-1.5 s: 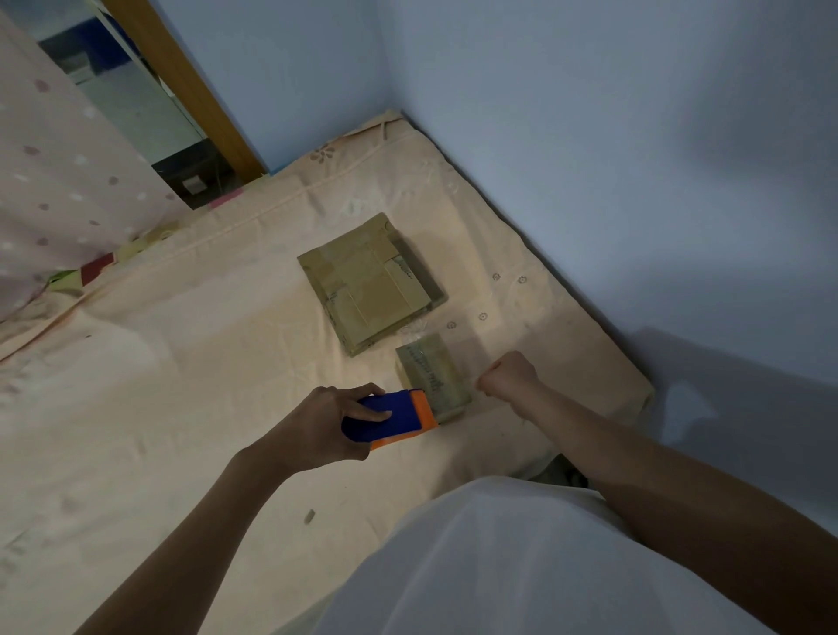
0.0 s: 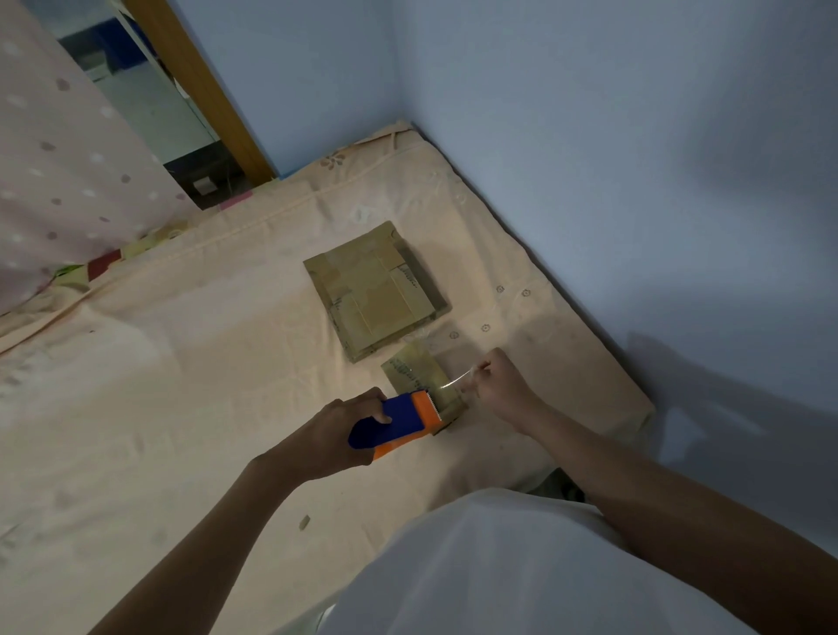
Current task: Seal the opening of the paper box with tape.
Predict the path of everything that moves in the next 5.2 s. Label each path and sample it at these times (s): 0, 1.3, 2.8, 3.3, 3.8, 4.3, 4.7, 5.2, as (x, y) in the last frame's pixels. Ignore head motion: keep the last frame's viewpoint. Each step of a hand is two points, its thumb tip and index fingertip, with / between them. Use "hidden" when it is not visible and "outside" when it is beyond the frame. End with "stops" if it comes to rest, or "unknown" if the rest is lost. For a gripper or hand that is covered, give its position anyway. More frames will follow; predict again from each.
blue and orange tape dispenser: (395, 422) (401, 437) (399, 436) (397, 435) (386, 440) (378, 449) stops
left hand: (378, 456)/(389, 420) (390, 460)/(411, 420) (384, 470)/(409, 432) (381, 469)/(407, 431) (368, 479)/(393, 442) (362, 488)/(385, 452) (357, 491)/(378, 455) (370, 462)/(386, 432)
right hand: (472, 368)/(473, 369) (460, 372)/(455, 371) (475, 386)/(475, 387) (431, 402)/(458, 377) stops

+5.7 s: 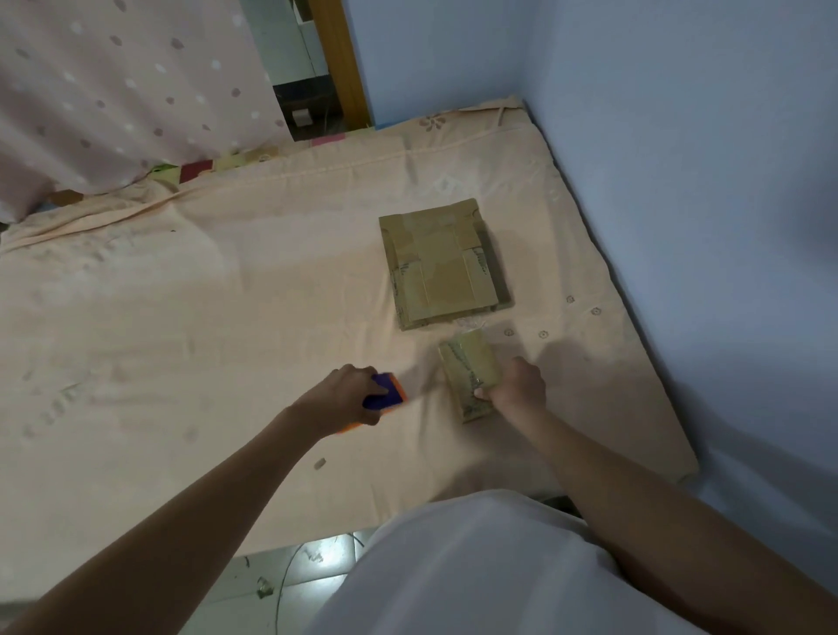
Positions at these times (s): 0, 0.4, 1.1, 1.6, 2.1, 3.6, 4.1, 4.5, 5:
left hand: (376, 412)/(378, 393) (373, 430)/(391, 403) (441, 401)/(440, 399) (443, 402)/(438, 401) (427, 406)/(435, 391) (456, 425)/(455, 399) (467, 410)/(453, 403) (459, 413)/(450, 405) (470, 417)/(457, 395)
right hand: (471, 394)/(502, 381) (470, 393)/(505, 385) (464, 394)/(500, 393) (463, 395)/(497, 391) (514, 403)/(503, 410) (517, 413)/(497, 380) (482, 412)/(486, 370) (492, 413)/(489, 378) (487, 407)/(494, 386)

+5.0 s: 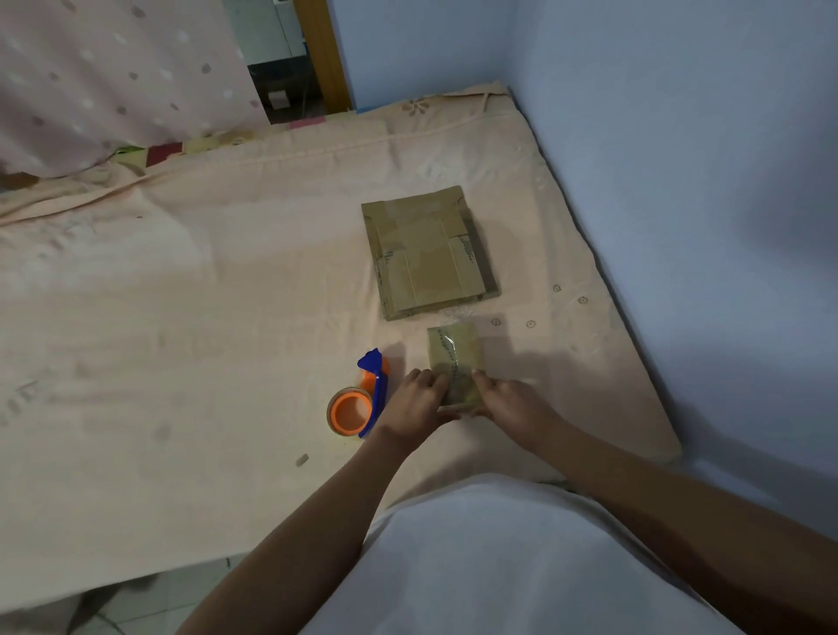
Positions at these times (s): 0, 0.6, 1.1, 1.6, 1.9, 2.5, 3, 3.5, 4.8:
small brown cardboard box: (457, 368) (459, 366) (458, 365) (454, 365) (454, 366) (459, 366) (448, 348) (460, 356) (456, 386)
left hand: (458, 407)/(444, 385) (437, 410)/(442, 390) (459, 406)/(450, 338) (435, 406)/(444, 340) (431, 405)/(441, 340) (448, 393)/(447, 341) (413, 313)/(426, 322) (415, 322)/(429, 340) (432, 380)/(425, 370)
right hand: (474, 397)/(481, 376) (490, 410)/(483, 354) (463, 401)/(458, 337) (516, 371)/(464, 342) (474, 406)/(464, 339) (472, 353)/(484, 327) (480, 309)/(464, 322) (483, 308)/(471, 339) (498, 356)/(497, 374)

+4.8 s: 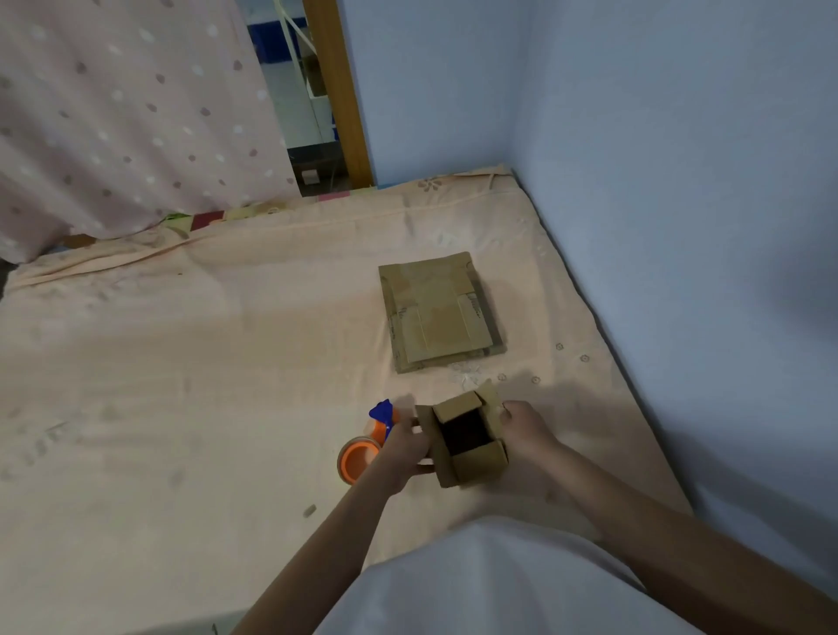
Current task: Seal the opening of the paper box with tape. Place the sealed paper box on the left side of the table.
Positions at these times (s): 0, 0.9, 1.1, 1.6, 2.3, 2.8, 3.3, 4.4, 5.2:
small brown cardboard box: (463, 436) (481, 430) (483, 427) (486, 431) (477, 425) (420, 427) (267, 447) (58, 446) (14, 385)
left hand: (440, 429)/(434, 420) (464, 419)/(447, 422) (439, 414)/(446, 420) (444, 404)/(443, 410) (432, 401)/(430, 410) (362, 417)/(382, 427) (157, 460)/(189, 459) outside outside
right hand: (504, 408)/(503, 425) (491, 428)/(505, 428) (510, 411)/(511, 427) (520, 406)/(511, 414) (522, 393)/(510, 411) (461, 390)/(453, 405) (271, 411)/(277, 427) (39, 408)/(28, 428) outside/(26, 366)

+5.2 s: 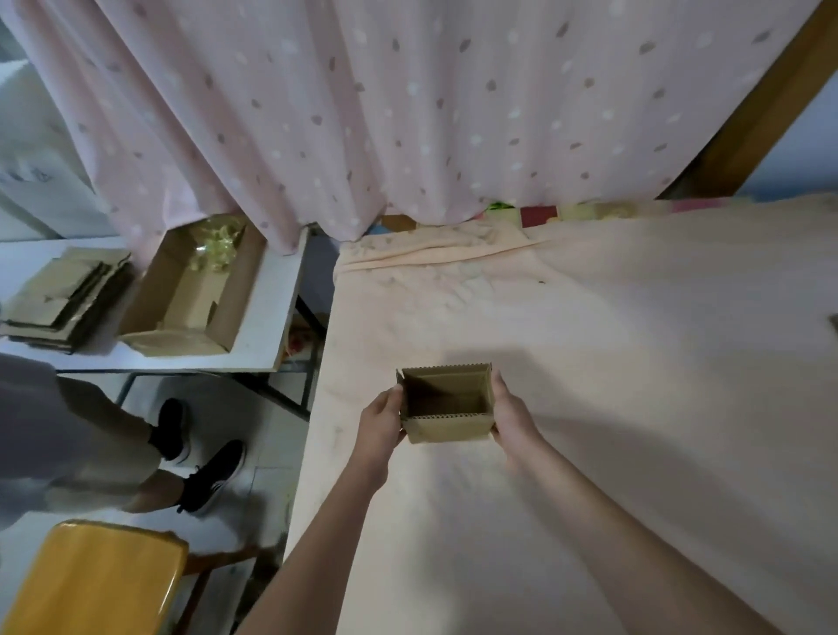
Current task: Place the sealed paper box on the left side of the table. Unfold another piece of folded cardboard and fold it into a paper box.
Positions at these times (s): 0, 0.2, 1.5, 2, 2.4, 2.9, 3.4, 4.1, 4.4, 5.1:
small brown cardboard box: (446, 402) (436, 366) (394, 334) (384, 331) stops
left hand: (399, 385)/(415, 391) (383, 340)/(397, 347) (345, 315)/(344, 309) (441, 391)/(439, 363) (513, 428)/(503, 387) (741, 462)/(697, 411) outside outside outside outside
right hand: (492, 357)/(476, 388) (468, 325)/(459, 354) (418, 315)/(430, 305) (465, 389)/(486, 370) (578, 447)/(604, 429) (817, 481)/(818, 437) outside outside outside outside

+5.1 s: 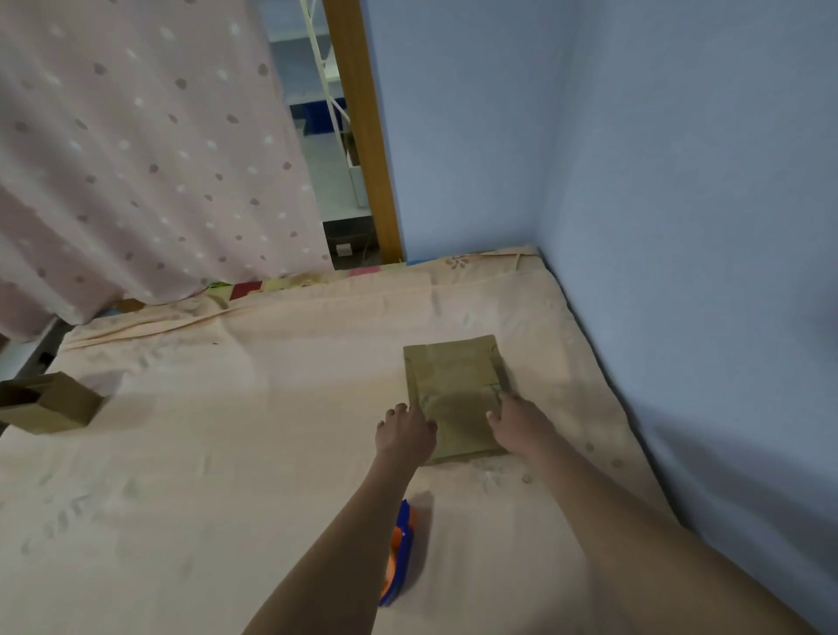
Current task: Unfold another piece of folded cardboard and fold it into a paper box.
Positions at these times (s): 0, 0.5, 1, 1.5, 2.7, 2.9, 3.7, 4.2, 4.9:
brown foldable cardboard carton: (462, 420) (463, 401) (469, 410) (510, 397) (605, 448) (608, 453) (613, 457) (610, 462) (599, 458)
left hand: (430, 419)/(417, 411) (431, 403)/(426, 406) (433, 400)/(430, 405) (456, 414)/(432, 391) (550, 421)/(558, 413) (558, 424)/(569, 415) (598, 408)/(584, 390) (587, 410)/(590, 393) (566, 418)/(568, 423)
right hand: (488, 409)/(499, 397) (496, 399)/(501, 399) (489, 394)/(508, 399) (532, 401)/(538, 396) (671, 473)/(679, 467) (675, 472)/(676, 467) (685, 450)/(681, 452) (665, 460)/(659, 454) (650, 454)/(650, 455)

